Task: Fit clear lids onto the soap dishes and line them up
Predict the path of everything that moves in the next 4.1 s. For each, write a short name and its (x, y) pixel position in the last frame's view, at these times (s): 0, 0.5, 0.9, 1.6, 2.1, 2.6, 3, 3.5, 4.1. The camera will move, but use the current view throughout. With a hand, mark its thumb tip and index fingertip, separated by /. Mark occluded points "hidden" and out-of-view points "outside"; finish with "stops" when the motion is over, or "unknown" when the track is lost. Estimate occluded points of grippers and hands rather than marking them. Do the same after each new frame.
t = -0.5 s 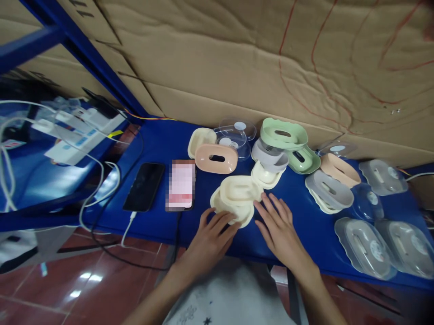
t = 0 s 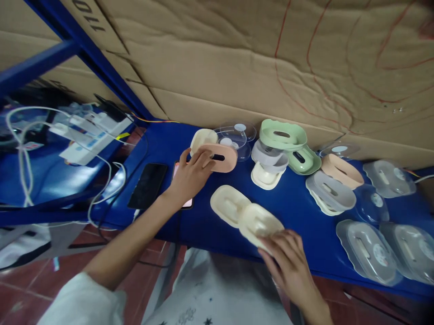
cream drip tray: (261, 225) (243, 214) hidden hidden hidden hidden hidden hidden hidden
peach soap dish: (217, 158) (226, 185) (245, 210) (243, 214) (238, 216) (237, 214) (243, 216) (237, 217) (240, 218)
clear lid with sticker: (231, 142) (231, 142) (231, 142) (231, 142) (238, 156) (285, 215) (272, 220) (242, 215) (244, 215)
left hand: (209, 168)/(217, 165) (214, 204)/(221, 201) (236, 227)/(242, 221) (236, 234)/(241, 219) (231, 233)/(235, 222) (228, 230)/(233, 219) (229, 232)/(228, 203) (230, 231)/(225, 200) (230, 232)/(229, 203)
right hand: (262, 251)/(256, 241) (250, 236)/(242, 227) (257, 239)/(253, 222) (271, 176)/(263, 166) (251, 169)/(248, 167) (287, 219)/(295, 199) (271, 237)/(273, 209) (239, 237)/(232, 215) (242, 236)/(236, 215)

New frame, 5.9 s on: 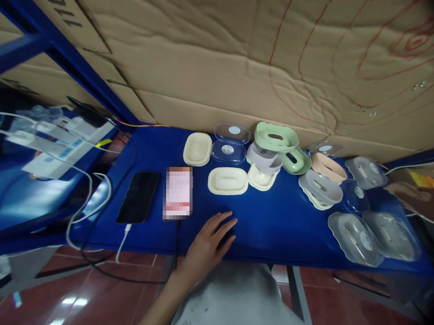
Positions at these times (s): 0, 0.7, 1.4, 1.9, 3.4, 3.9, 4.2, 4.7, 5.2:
cream drip tray: (228, 181) (228, 181) (232, 190) (235, 205) (228, 201) (236, 195) (235, 193) (235, 194) (235, 206)
clear lid with sticker: (229, 152) (229, 152) (229, 152) (229, 174) (225, 168) (233, 189) (233, 188) (222, 169) (218, 167)
cream drip tray: (262, 178) (262, 178) (262, 178) (261, 177) (283, 202) stops
left hand: (231, 235)/(238, 221) (230, 231)/(237, 217) (223, 165)/(231, 151) (230, 199)/(234, 179) (217, 180)/(222, 168) (222, 205)/(230, 190) (221, 202)/(233, 190) (220, 185)/(225, 171) (226, 211)/(231, 192)

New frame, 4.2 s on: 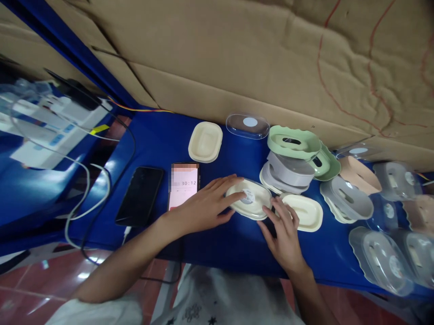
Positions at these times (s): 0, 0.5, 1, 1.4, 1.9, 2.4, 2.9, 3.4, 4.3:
cream drip tray: (249, 200) (248, 201) (248, 217) (248, 215) (249, 205) (249, 198) hidden hidden hidden
clear lid with sticker: (248, 196) (236, 174) (231, 171) (231, 171) (231, 171) (231, 171) (231, 171) (231, 171) (231, 164)
green scalloped soap dish: (294, 142) (294, 142) (294, 142) (286, 142) (280, 232) (259, 230) (253, 204) (247, 201) (249, 200)
left hand: (231, 208)/(246, 196) (231, 189)/(237, 173) (237, 219)/(244, 199) (235, 226)/(243, 205) (237, 224)/(252, 193) (237, 219)/(254, 194) (232, 213)/(251, 195) (232, 219)/(244, 193) (224, 179)/(230, 162)
right hand: (262, 221)/(262, 207) (258, 225)/(252, 214) (321, 173)/(314, 157) (300, 158)/(298, 157) (307, 227)/(294, 209) (258, 251)/(261, 229) (258, 226)/(246, 215) (253, 224)/(239, 214) (259, 221)/(247, 210)

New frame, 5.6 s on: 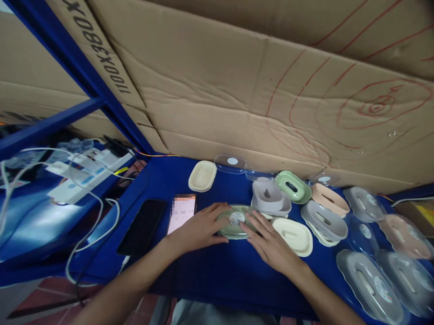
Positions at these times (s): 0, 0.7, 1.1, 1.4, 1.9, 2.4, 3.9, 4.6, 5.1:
clear lid with sticker: (237, 218) (237, 216) (236, 216) (241, 227) (392, 196) hidden (377, 198) stops
green scalloped soap dish: (235, 223) (237, 221) (236, 220) (241, 231) (388, 198) hidden (373, 200) stops
grey soap dish with cream tray: (273, 208) (273, 208) (273, 208) (273, 208) (273, 208) (273, 208) (248, 232) (251, 235) (245, 233)
left hand: (226, 241)/(230, 225) (228, 234)/(230, 222) (228, 237)/(237, 207) (229, 250)/(241, 214) (230, 234)/(240, 222) (230, 229)/(235, 225) (230, 239)/(234, 219) (231, 245)/(240, 229) (230, 243)/(237, 234)
right hand: (252, 239)/(239, 223) (251, 235)/(242, 218) (246, 239)/(239, 219) (249, 251)/(245, 223) (377, 208)/(404, 193) unknown

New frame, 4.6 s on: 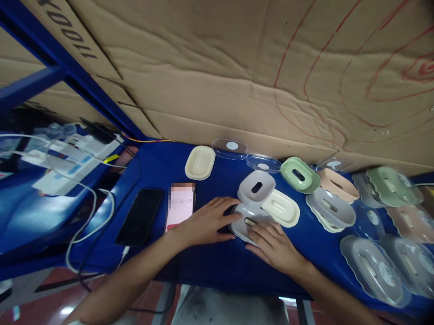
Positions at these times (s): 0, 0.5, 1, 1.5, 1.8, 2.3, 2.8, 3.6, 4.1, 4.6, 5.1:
grey soap dish with cream tray: (252, 223) (244, 222) (237, 225) (241, 225) (242, 225) (242, 224) (244, 226) (247, 235) (277, 233) (357, 193) (349, 191)
clear lid with sticker: (264, 163) (264, 163) (277, 173) (243, 215) (243, 222) (244, 221) (245, 223) (248, 230) (279, 230) (360, 191) (352, 190)
peach soap dish with cream tray: (338, 185) (338, 185) (338, 185) (338, 185) (338, 185) (332, 182) (299, 175) stops
grey soap dish: (332, 208) (332, 208) (332, 208) (332, 208) (332, 208) (321, 204) (306, 201) (295, 202) stops
cream drip tray: (328, 225) (328, 225) (328, 225) (328, 225) (328, 225) (316, 216) (297, 225) stops
clear lid with sticker: (369, 221) (369, 221) (369, 221) (369, 221) (369, 221) (369, 221) (354, 214) (331, 203) (327, 207) stops
left hand: (232, 233)/(241, 219) (231, 232)/(238, 223) (228, 243)/(244, 210) (232, 241)/(247, 211) (230, 242)/(241, 214) (226, 239)/(238, 216) (226, 241)/(237, 217) (229, 255)/(239, 218) (235, 262)/(246, 211) (233, 224)/(242, 215) (232, 226)/(242, 218)
right hand: (247, 246)/(245, 235) (260, 231)/(243, 223) (293, 182)/(287, 172) (254, 231)/(252, 207) (246, 242)/(231, 230) (313, 199)/(324, 182) (335, 195)/(349, 188) (315, 200)/(323, 190) (285, 255)/(282, 219) (354, 203)/(370, 190) (351, 199)/(358, 186)

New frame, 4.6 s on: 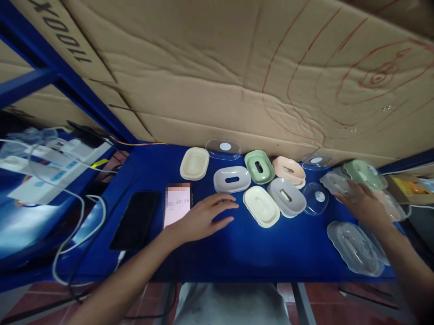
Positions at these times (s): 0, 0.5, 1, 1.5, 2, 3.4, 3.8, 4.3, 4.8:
cream drip tray: (261, 206) (261, 206) (261, 206) (239, 228) hidden hidden hidden hidden hidden
grey oval soap dish: (232, 180) (232, 180) (232, 180) (232, 180) (232, 180) (217, 180) (230, 182) (220, 181) (222, 182)
grey soap dish: (287, 196) (287, 196) (287, 196) (265, 198) (238, 222) (235, 211) stops
cream drip tray: (284, 213) (284, 213) (284, 213) (284, 213) (284, 213) (284, 213) (284, 213) (267, 190) (262, 202)
left hand: (231, 218)/(239, 209) (230, 220)/(239, 212) (230, 220)/(239, 212) (231, 225)/(233, 218) (231, 229)/(240, 207) (211, 195)/(218, 184) (220, 197)/(225, 189) (213, 196)/(218, 192) (214, 197)/(221, 190)
right hand: (336, 192)/(348, 180) (334, 189)/(339, 178) (302, 205)/(302, 188) (270, 222)/(261, 211) (249, 242)/(238, 236) (259, 218)/(249, 208) (258, 215)/(250, 201) (266, 206)/(261, 199) (242, 172)/(232, 166)

